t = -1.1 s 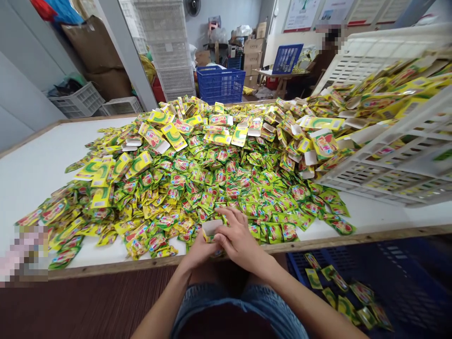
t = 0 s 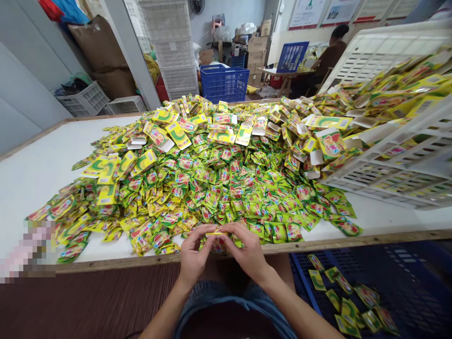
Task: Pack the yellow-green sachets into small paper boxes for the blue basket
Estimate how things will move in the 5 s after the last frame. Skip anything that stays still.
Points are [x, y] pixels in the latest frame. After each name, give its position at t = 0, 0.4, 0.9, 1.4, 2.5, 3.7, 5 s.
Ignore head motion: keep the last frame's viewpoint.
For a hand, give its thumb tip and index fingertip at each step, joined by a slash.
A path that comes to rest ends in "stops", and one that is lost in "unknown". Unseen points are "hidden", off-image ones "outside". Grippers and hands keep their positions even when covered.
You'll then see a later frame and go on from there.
small yellow-green paper box: [218, 241] [218, 240] [220, 238] [264, 247] [253, 238] hidden hidden
small yellow-green paper box: hidden hidden hidden hidden hidden [318, 170] [212, 236]
left hand: [214, 236]/[216, 230] [214, 239]/[217, 235] [216, 238]/[214, 225] [255, 253]/[249, 233] [248, 245]/[252, 234] [228, 235]/[228, 226] [220, 239]/[222, 234]
right hand: [223, 236]/[219, 233] [225, 240]/[219, 237] [227, 242]/[226, 231] [276, 251]/[282, 231] [264, 234]/[265, 239] [313, 173]/[310, 172] [224, 220]/[225, 222]

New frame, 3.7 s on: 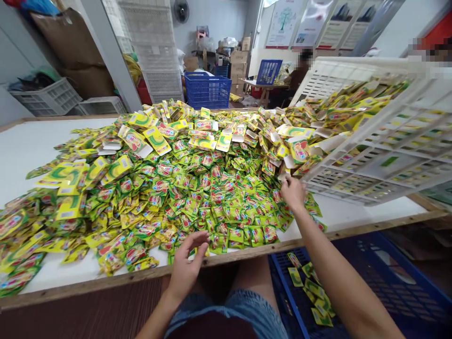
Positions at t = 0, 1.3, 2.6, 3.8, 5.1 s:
small yellow-green paper box: [288, 176] [188, 247] [206, 240] [202, 239] [198, 246]
left hand: [205, 244]/[206, 235] [197, 250]/[199, 244] [218, 242]/[215, 236] [214, 247]/[212, 235] [195, 242]/[196, 234]
right hand: [284, 178]/[283, 177] [201, 229]/[202, 231] [228, 217]/[222, 213] [206, 244]/[203, 246] [203, 243]/[199, 238]

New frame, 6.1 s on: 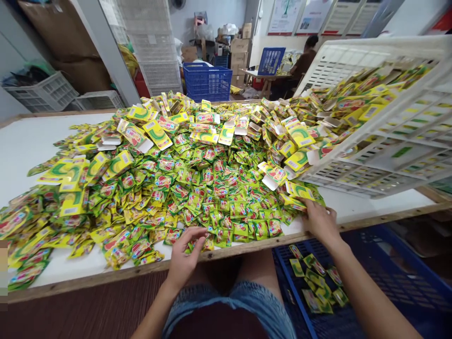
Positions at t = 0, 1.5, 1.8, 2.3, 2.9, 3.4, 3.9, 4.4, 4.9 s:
small yellow-green paper box: [298, 203] [162, 240] [163, 239] [189, 239] [214, 231] [217, 236] [211, 234] [214, 237] [208, 241]
bunch of yellow-green sachets: hidden [199, 229] [202, 241] [241, 209] [234, 221] [220, 229] hidden hidden hidden
left hand: [203, 238]/[208, 232] [178, 239]/[177, 233] [180, 238]/[179, 229] [203, 241]/[203, 231] [227, 235]/[224, 225] [230, 242]/[227, 236] [223, 239]/[224, 227] [210, 238]/[205, 228] [203, 238]/[203, 227]
right hand: [308, 213]/[302, 201] [197, 246]/[197, 237] [200, 242]/[201, 239] [237, 211]/[241, 204] [233, 225]/[231, 218] [231, 228]/[218, 232] [217, 235]/[216, 239] [222, 235]/[221, 229] [220, 234]/[214, 230]

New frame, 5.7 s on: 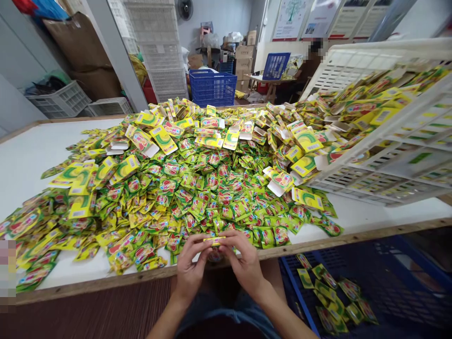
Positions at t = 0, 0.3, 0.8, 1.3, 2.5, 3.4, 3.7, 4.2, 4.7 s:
small yellow-green paper box: [215, 248] [238, 250] hidden hidden hidden hidden hidden hidden hidden
small yellow-green paper box: [307, 199] [307, 199] [304, 199] [209, 253] [119, 250] [182, 239] [192, 241] [203, 241] [219, 244]
bunch of yellow-green sachets: hidden hidden hidden hidden [174, 224] [208, 220] [212, 234] [235, 225] [218, 237]
left hand: [208, 248]/[212, 243] [208, 251]/[205, 233] [205, 252]/[211, 247] [225, 257]/[227, 237] [134, 236]/[133, 228] [195, 240]/[193, 227] [205, 242]/[205, 229] [218, 244]/[216, 240] [233, 250]/[231, 242]
right hand: [224, 246]/[219, 244] [253, 250]/[242, 243] [308, 207]/[309, 193] [230, 257]/[221, 248] [174, 224]/[170, 223] [206, 224]/[204, 219] [215, 230]/[213, 234] [230, 230]/[227, 224] [236, 241]/[221, 239]

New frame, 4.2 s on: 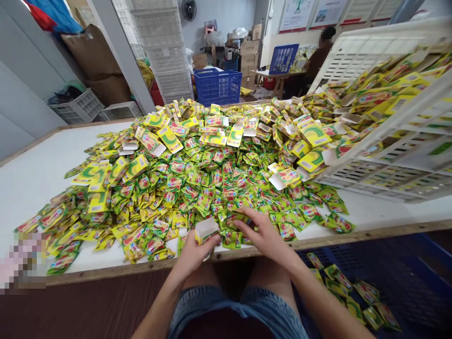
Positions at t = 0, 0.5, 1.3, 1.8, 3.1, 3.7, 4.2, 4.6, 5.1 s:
small yellow-green paper box: [207, 233] [222, 236] [217, 235] [216, 239] [257, 237] hidden hidden hidden hidden
small yellow-green paper box: [285, 177] [285, 177] [285, 177] [285, 177] [285, 177] [285, 177] [215, 220] [146, 226] [152, 228]
bunch of yellow-green sachets: [238, 218] [222, 229] hidden hidden hidden hidden hidden hidden hidden
bunch of yellow-green sachets: hidden hidden hidden hidden hidden hidden hidden [175, 220] [189, 216]
left hand: [222, 236]/[220, 232] [236, 242]/[234, 235] [227, 238]/[216, 218] [214, 237]/[213, 231] [225, 244]/[220, 226] [228, 242]/[228, 230] [223, 244]/[201, 219] [150, 233]/[154, 220] [148, 235]/[157, 222]
right hand: [233, 223]/[230, 217] [238, 233]/[224, 231] [228, 239]/[221, 233] [230, 235]/[225, 229] [265, 236]/[268, 225] [310, 209]/[308, 208] [228, 240]/[217, 222] [176, 225]/[175, 223] [193, 211]/[192, 214]

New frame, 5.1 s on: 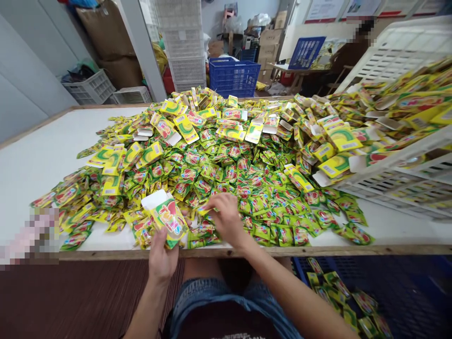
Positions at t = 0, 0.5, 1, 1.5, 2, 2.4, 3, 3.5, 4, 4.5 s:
small yellow-green paper box: [167, 218] [219, 227] [223, 228] [230, 228] [237, 234] [238, 232] [235, 232] [237, 232] [232, 237] [232, 242]
bunch of yellow-green sachets: [206, 209] [263, 199] [259, 202] [269, 204] [240, 222] [243, 221] [234, 218] hidden hidden hidden
left hand: [165, 224]/[173, 211] [226, 236]/[225, 228] [228, 234]/[226, 225] [241, 232]/[237, 233] [252, 242]/[244, 241] [251, 238]/[246, 228] [247, 242]/[239, 230] [245, 243]/[238, 225] [228, 236]/[228, 233] [227, 241]/[230, 234]
right hand: [210, 205]/[208, 207] [262, 203]/[262, 195] [258, 201]/[261, 194] [263, 207]/[268, 196] [252, 223]/[238, 219] [250, 222]/[247, 220] [236, 220]/[237, 218] [238, 233]/[235, 230] [241, 236]/[236, 233] [238, 242]/[233, 233]

